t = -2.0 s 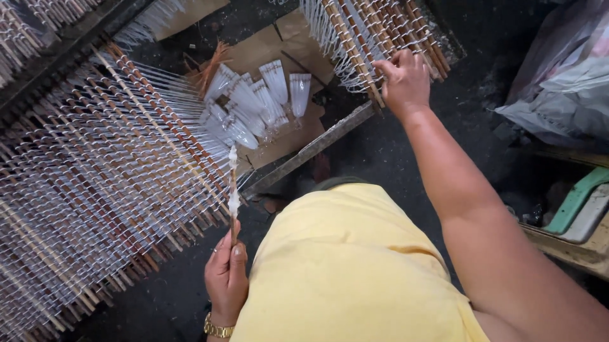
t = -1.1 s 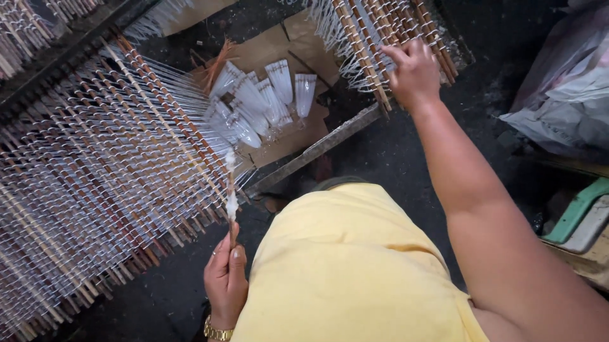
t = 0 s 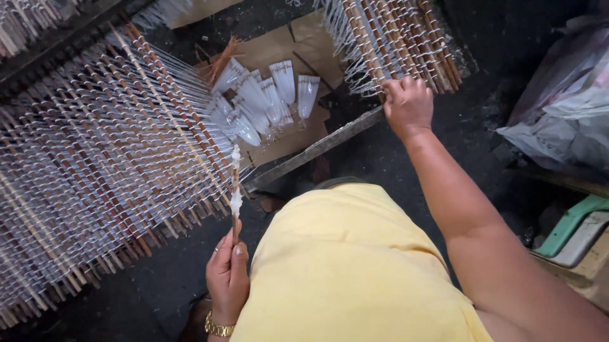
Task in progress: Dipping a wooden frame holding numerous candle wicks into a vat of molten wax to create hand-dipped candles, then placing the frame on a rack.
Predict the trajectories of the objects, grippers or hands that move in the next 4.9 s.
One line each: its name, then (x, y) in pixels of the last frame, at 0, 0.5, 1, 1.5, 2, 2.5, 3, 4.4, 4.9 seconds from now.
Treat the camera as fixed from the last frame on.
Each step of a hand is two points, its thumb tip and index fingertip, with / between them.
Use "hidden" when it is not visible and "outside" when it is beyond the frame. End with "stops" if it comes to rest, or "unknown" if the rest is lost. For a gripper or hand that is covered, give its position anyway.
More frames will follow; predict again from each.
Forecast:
three wooden rods with hanging white wicks: (373, 43) (370, 38) (367, 35) (356, 26) outside outside (237, 183) outside outside
wax-coated wooden stick: (236, 215) (233, 219) (223, 224) (195, 233) (151, 221) (171, 183) (220, 266) outside outside
left hand: (239, 246)/(235, 222) (237, 250)/(233, 226) (230, 255)/(225, 233) (203, 265)/(197, 242) (164, 254)/(160, 230) (183, 233)/(167, 203) (234, 305)/(190, 273) outside outside
right hand: (389, 96)/(385, 85) (387, 91)/(378, 79) (371, 68)/(372, 64) (357, 68)/(366, 69) (383, 45)/(389, 43) outside (350, 140)/(341, 132) outside outside

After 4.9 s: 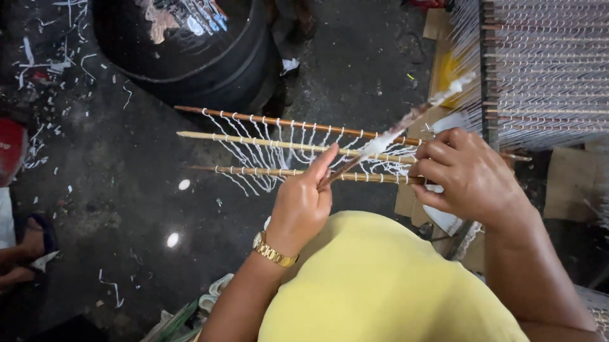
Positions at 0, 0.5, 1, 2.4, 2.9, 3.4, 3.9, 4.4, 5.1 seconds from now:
three wooden rods with hanging white wicks: (319, 149) (326, 145) (329, 150) (328, 160) (333, 180) (270, 172) (197, 144) (133, 112) (16, 11)
wax-coated wooden stick: (362, 157) (342, 136) (297, 142) (240, 163) (208, 176) (164, 191) (100, 173) (6, 147) outside
left hand: (322, 182)/(331, 142) (313, 181)/(321, 137) (276, 178)/(276, 144) (236, 202)/(228, 168) (214, 224)/(200, 191) (166, 235)/(162, 206) (99, 220)/(73, 188) (22, 187)/outside outside
right hand: (412, 178)/(418, 173) (413, 168)/(417, 167) (421, 171)/(425, 161) (429, 177)/(426, 167) (425, 187)/(419, 179) (356, 167)/(351, 161) (275, 131)/(272, 125) (200, 86)/(197, 80) (85, 24)/(87, 16)

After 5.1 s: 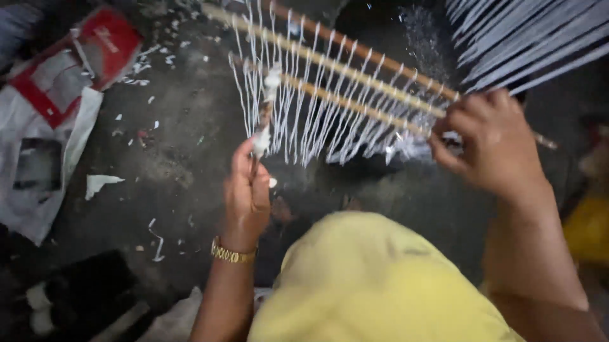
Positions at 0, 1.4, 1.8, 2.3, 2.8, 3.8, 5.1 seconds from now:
three wooden rods with hanging white wicks: (352, 76) (423, 9) (432, 4) (442, 4) (401, 48) (383, 71) (392, 54)
wax-coated wooden stick: (261, 144) (309, 61) (333, 65) (353, 88) (227, 146) (240, 189) (256, 177)
left hand: (262, 173)/(252, 144) (281, 82)/(290, 64) (299, 84)/(311, 67) (320, 103)/(334, 87) (218, 160)/(222, 160) (230, 212)/(228, 213) (249, 189)/(250, 191)
right hand: (430, 142)/(438, 135) (457, 96)/(463, 94) (462, 95)/(470, 92) (469, 90)/(475, 89) (418, 119)/(428, 117) (396, 135)/(400, 134) (411, 119)/(417, 117)

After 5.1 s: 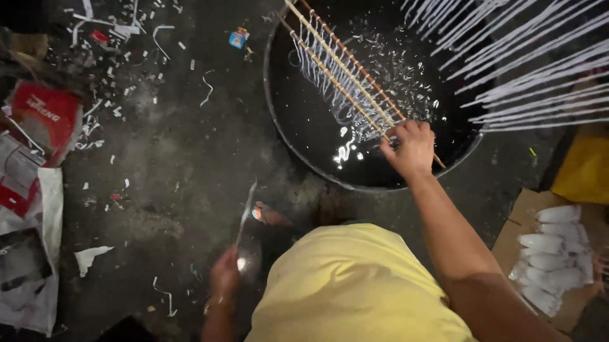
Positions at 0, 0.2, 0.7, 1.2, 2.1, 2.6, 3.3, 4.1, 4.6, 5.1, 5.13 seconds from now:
three wooden rods with hanging white wicks: (347, 74) (345, 71) (346, 71) (346, 68) (346, 75) (354, 72) (355, 77) (380, 30) outside outside outside
wax-coated wooden stick: (241, 233) (299, 190) (329, 170) (331, 168) (312, 151) (269, 181) (251, 176) (277, 138) (318, 133) (345, 137) (345, 137)
left hand: (236, 250)/(239, 249) (284, 215)/(291, 203) (319, 186)/(322, 174) (321, 183)/(323, 171) (300, 169)/(303, 154) (260, 203)/(263, 194) (241, 202)/(246, 192) (255, 152)/(267, 142) (295, 146)/(310, 128) (324, 149)/(338, 133) (323, 150)/(336, 135)
right hand: (385, 140)/(391, 136) (381, 138)/(390, 136) (379, 137)/(389, 135) (380, 136)/(388, 134) (381, 139)/(389, 137) (385, 137)/(392, 136) (383, 137)/(389, 136) (432, 112)/(438, 109) (445, 100)/(449, 93) (467, 99)/(476, 91) (470, 99)/(479, 90)

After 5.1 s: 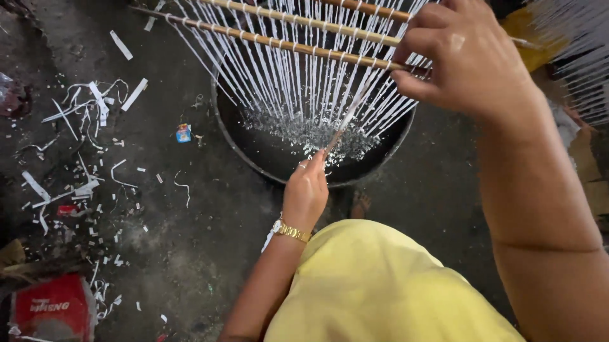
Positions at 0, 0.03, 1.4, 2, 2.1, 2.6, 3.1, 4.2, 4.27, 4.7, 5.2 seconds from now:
three wooden rods with hanging white wicks: (309, 28) (311, 28) (310, 23) (325, 23) (324, 21) (324, 20) (332, 11) (316, 13) (321, 11) (322, 9) (331, 11)
wax-coated wooden stick: (329, 148) (330, 148) (327, 173) (261, 166) (253, 163) (271, 160) (254, 166) (271, 143) (271, 149) (276, 182) (275, 174)
left hand: (321, 168)/(322, 149) (320, 168)/(322, 152) (317, 188)/(318, 176) (254, 196)/(255, 176) (249, 191)/(246, 170) (266, 182)/(264, 166) (246, 197)/(246, 178) (266, 161)/(264, 148) (267, 166)/(266, 155) (268, 203)/(271, 199) (270, 195)/(268, 181)
right hand: (398, 68)/(400, 59) (400, 67)/(402, 58) (402, 45)/(404, 34) (418, 49)/(419, 36) (418, 49)/(421, 39) (421, 56)/(430, 43) (424, 59)/(435, 43) (430, 80)/(439, 60) (430, 78)/(439, 59) (428, 68)/(435, 47) (428, 62)/(442, 45)

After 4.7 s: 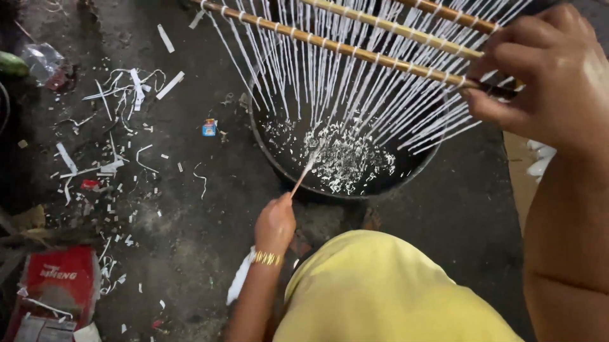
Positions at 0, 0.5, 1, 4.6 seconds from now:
three wooden rods with hanging white wicks: (371, 27) (380, 29) (389, 38) (372, 39)
wax-coated wooden stick: (297, 185) (297, 177) (356, 193) (33, 249)
left hand: (286, 204)/(289, 200) (290, 196)/(290, 183) (339, 211)/(344, 193) (125, 220)/(44, 166)
right hand: (467, 93)/(477, 73) (469, 87)/(484, 73) (475, 83)/(483, 75) (470, 108)/(474, 95)

